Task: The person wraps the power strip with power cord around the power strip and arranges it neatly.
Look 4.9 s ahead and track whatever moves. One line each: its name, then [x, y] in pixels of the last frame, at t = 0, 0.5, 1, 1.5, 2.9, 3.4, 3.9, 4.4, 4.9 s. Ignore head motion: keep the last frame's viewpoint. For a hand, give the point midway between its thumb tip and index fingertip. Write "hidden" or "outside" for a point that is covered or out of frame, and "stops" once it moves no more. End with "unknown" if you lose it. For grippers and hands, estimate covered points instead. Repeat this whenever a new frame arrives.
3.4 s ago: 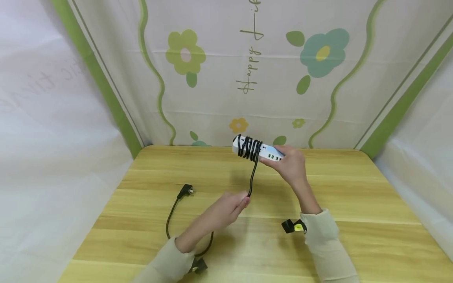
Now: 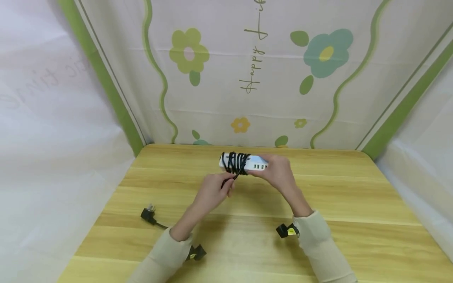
white power strip with black cord: [243, 163] [256, 154] [251, 152] [249, 152] [229, 189] [229, 204] [230, 189] [237, 168] [251, 153]
left hand: [236, 180] [247, 191] [243, 190] [242, 193] [221, 177] [218, 176] [229, 181] [235, 179] [240, 188]
right hand: [252, 167] [263, 158] [259, 159] [257, 160] [241, 187] [238, 201] [238, 191] [246, 171] [259, 157]

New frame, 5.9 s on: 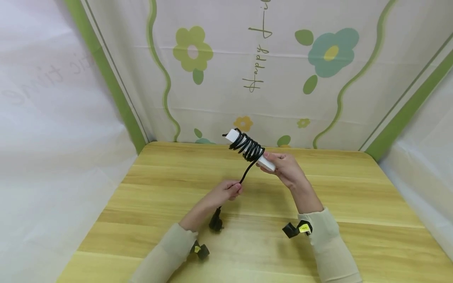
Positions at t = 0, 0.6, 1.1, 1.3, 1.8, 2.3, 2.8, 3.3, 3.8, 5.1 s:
white power strip with black cord: [251, 150] [241, 158] [230, 182] [228, 195] [229, 205] [234, 179] [240, 167] [242, 167] [241, 164] [239, 179]
left hand: [240, 192] [230, 182] [228, 175] [225, 172] [222, 170] [234, 176] [245, 183] [251, 188] [247, 186] unknown
right hand: [264, 155] [255, 162] [242, 181] [242, 190] [238, 202] [241, 181] [249, 169] [255, 169] [256, 167] [253, 179]

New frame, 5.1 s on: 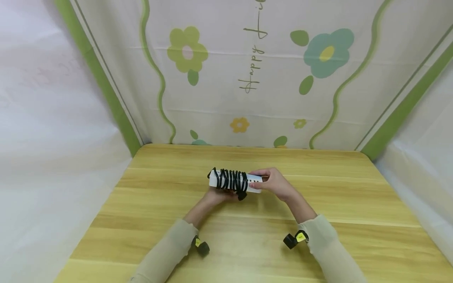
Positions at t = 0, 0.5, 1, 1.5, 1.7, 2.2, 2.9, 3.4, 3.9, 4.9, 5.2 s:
white power strip with black cord: [236, 181] [241, 189] [244, 185] [248, 179] [248, 178] [245, 180] [238, 190] [236, 199] [239, 205] stops
right hand: [250, 181] [254, 189] [258, 185] [262, 179] [262, 179] [258, 182] [249, 192] [250, 200] [256, 197] [260, 196] [260, 199]

